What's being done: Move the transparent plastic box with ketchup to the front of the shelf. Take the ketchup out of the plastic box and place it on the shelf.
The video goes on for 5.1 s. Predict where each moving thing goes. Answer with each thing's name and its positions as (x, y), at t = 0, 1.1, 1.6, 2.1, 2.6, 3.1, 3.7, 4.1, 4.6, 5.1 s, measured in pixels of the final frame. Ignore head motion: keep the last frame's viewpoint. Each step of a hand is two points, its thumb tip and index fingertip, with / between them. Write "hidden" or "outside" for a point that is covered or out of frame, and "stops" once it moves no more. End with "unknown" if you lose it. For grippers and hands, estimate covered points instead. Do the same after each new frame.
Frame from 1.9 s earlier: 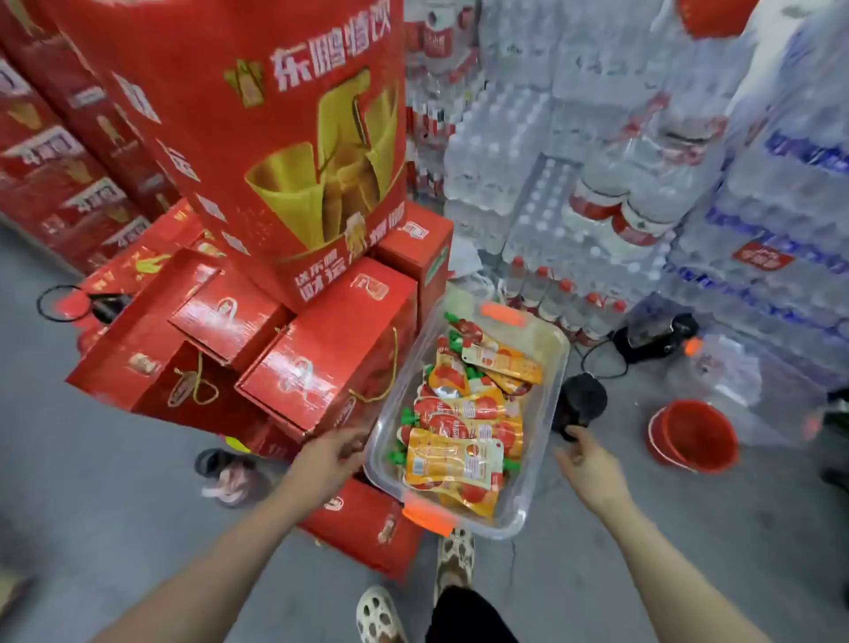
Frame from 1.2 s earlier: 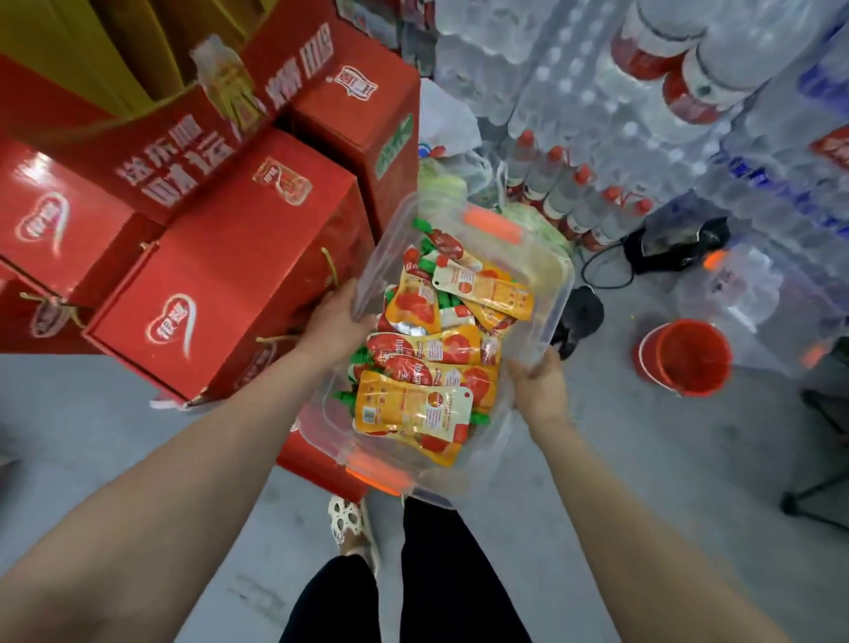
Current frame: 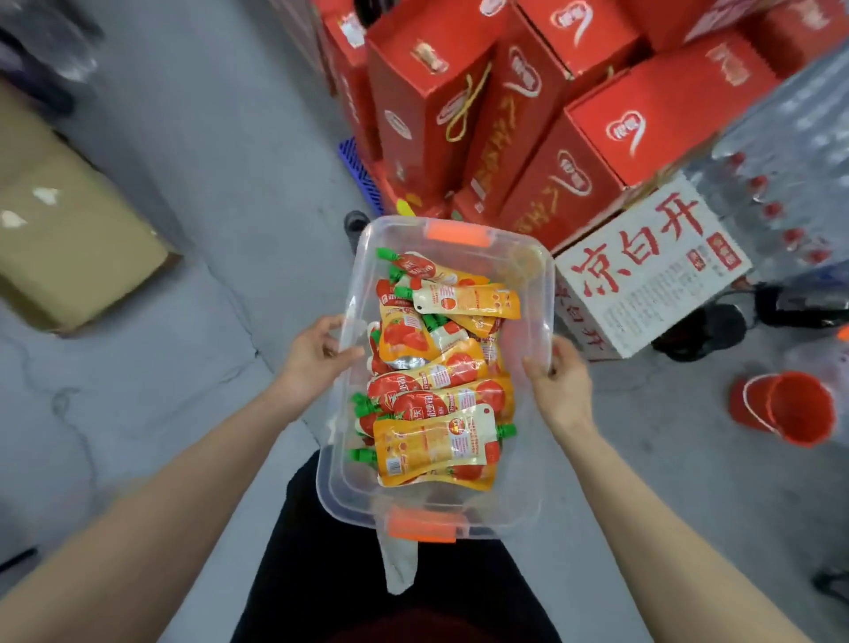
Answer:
transparent plastic box with orange latches: (438, 378) outside outside outside outside outside outside outside outside outside
left hand: (361, 351)/(351, 325) outside outside outside outside outside outside outside outside outside
right hand: (525, 357)/(535, 345) outside outside outside outside outside outside outside outside outside

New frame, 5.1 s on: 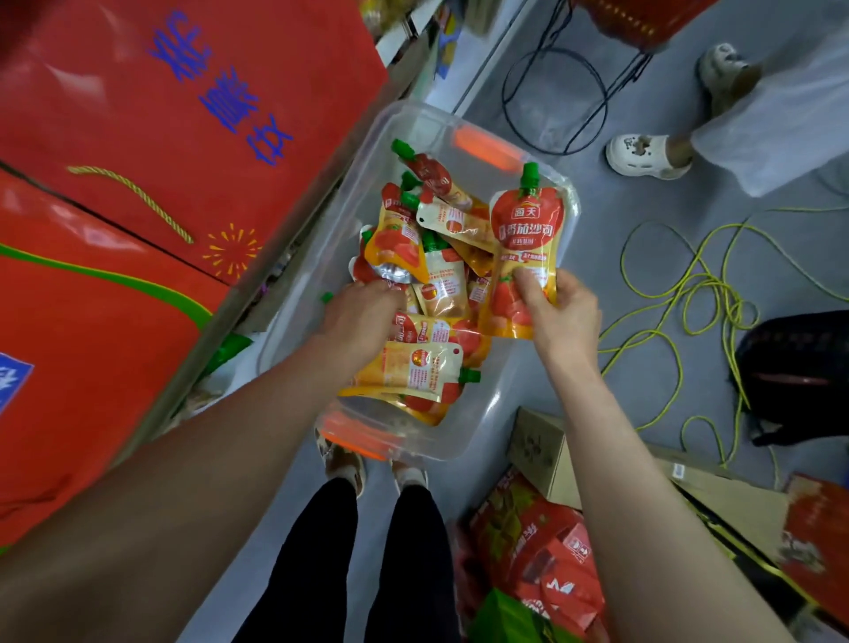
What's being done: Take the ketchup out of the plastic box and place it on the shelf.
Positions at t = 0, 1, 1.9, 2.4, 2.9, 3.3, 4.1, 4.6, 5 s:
red and orange ketchup pouch with green cap: (524, 259) (516, 229) hidden hidden hidden hidden hidden hidden hidden
red and orange ketchup pouch with green cap: (427, 334) (415, 275) hidden hidden hidden hidden hidden hidden hidden
left hand: (397, 325)/(402, 302) (401, 261)/(388, 234) unknown
right hand: (522, 267)/(524, 278) (501, 252)/(513, 237) unknown

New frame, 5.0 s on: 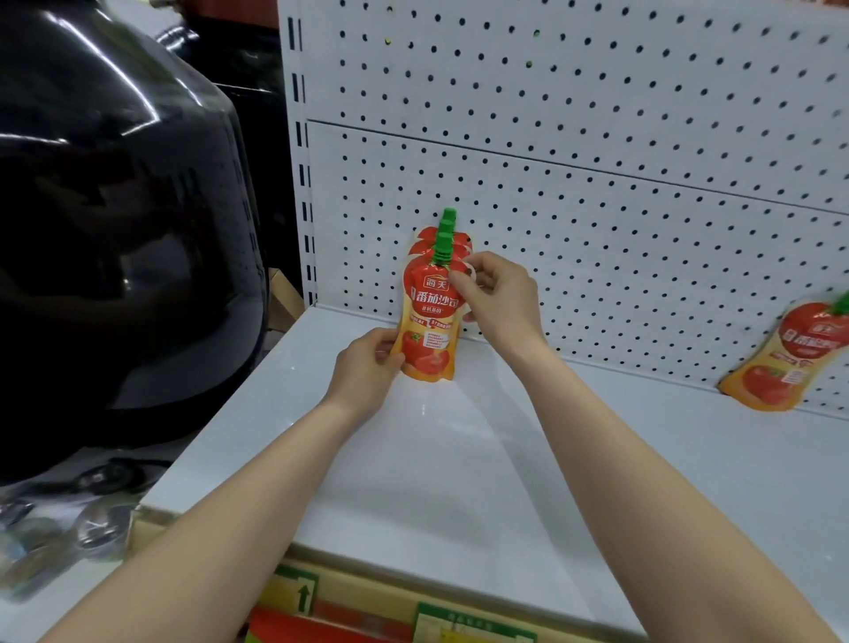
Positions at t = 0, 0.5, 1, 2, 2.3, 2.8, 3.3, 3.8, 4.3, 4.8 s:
red and orange ketchup pouch with green cap: hidden hidden hidden outside outside outside outside outside (468, 389) (427, 336)
red and orange ketchup pouch with green cap: hidden hidden hidden outside outside outside outside outside (327, 413) (343, 388)
left hand: (403, 349)/(404, 334) (489, 449)/(501, 416) outside outside outside outside outside outside/(490, 601) (325, 400)/(325, 382) (341, 375)/(340, 354)
right hand: (451, 271)/(450, 273) (589, 454)/(589, 421) outside outside outside outside outside outside (470, 376)/(475, 356) (437, 321)/(443, 314)

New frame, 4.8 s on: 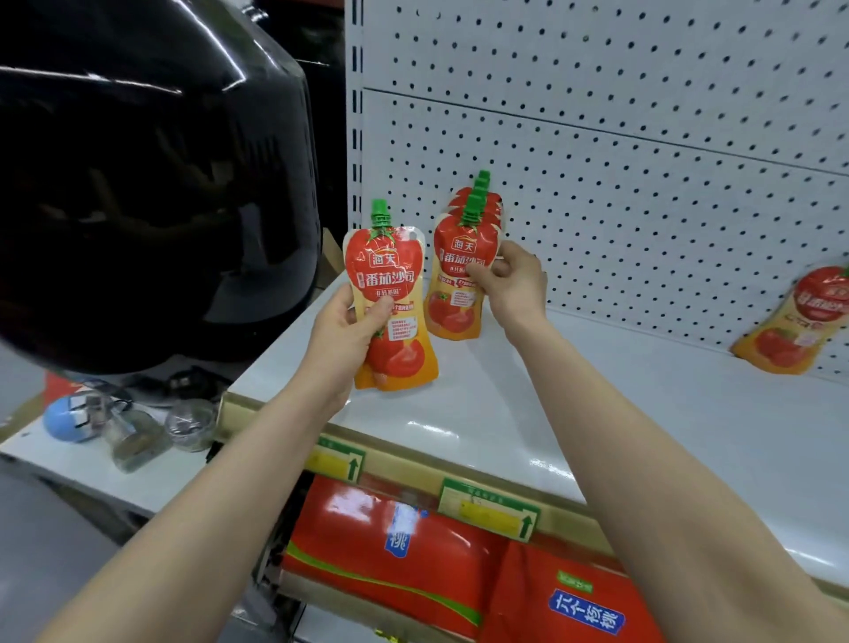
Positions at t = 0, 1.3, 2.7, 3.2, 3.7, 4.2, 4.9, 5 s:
red and orange ketchup pouch with green cap: (460, 276) (477, 261) stops
red and orange ketchup pouch with green cap: (390, 308) (456, 293) hidden hidden hidden hidden hidden hidden
left hand: (389, 294)/(388, 281) (426, 336)/(422, 310) outside outside outside outside outside outside
right hand: (469, 264)/(476, 255) (480, 247)/(482, 255) outside outside outside outside outside outside

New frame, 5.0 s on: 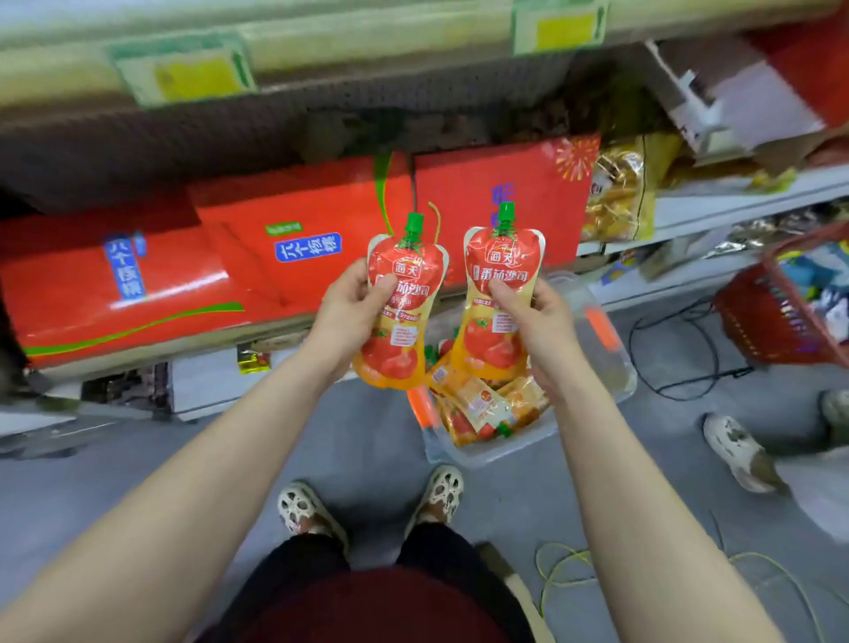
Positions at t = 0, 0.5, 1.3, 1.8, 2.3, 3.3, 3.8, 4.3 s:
red and orange ketchup pouch with green cap: (497, 302) outside outside outside outside stops
red and orange ketchup pouch with green cap: (399, 312) outside outside outside outside outside outside outside
left hand: (393, 281)/(398, 271) outside outside outside outside outside outside outside
right hand: (491, 288)/(490, 279) (100, 100)/(100, 81) outside outside outside outside outside outside

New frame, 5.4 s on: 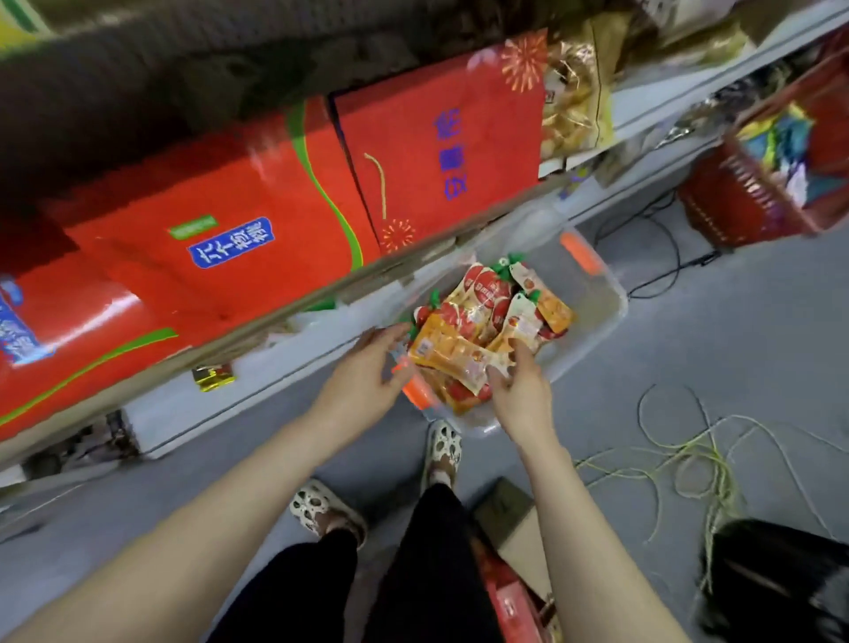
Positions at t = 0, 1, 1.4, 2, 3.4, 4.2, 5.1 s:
red and orange ketchup pouch with green cap: (513, 331) (535, 312) (558, 282) (262, 228) hidden hidden hidden
red and orange ketchup pouch with green cap: hidden (446, 330) (448, 321) (85, 324) hidden hidden hidden
left hand: (412, 365)/(407, 324) (447, 364)/(467, 348) (439, 316)/(441, 295) (86, 303)/(78, 276) unknown
right hand: (492, 369)/(511, 343) (531, 292)/(531, 286) (551, 254)/(549, 255) (214, 178)/(215, 162) unknown

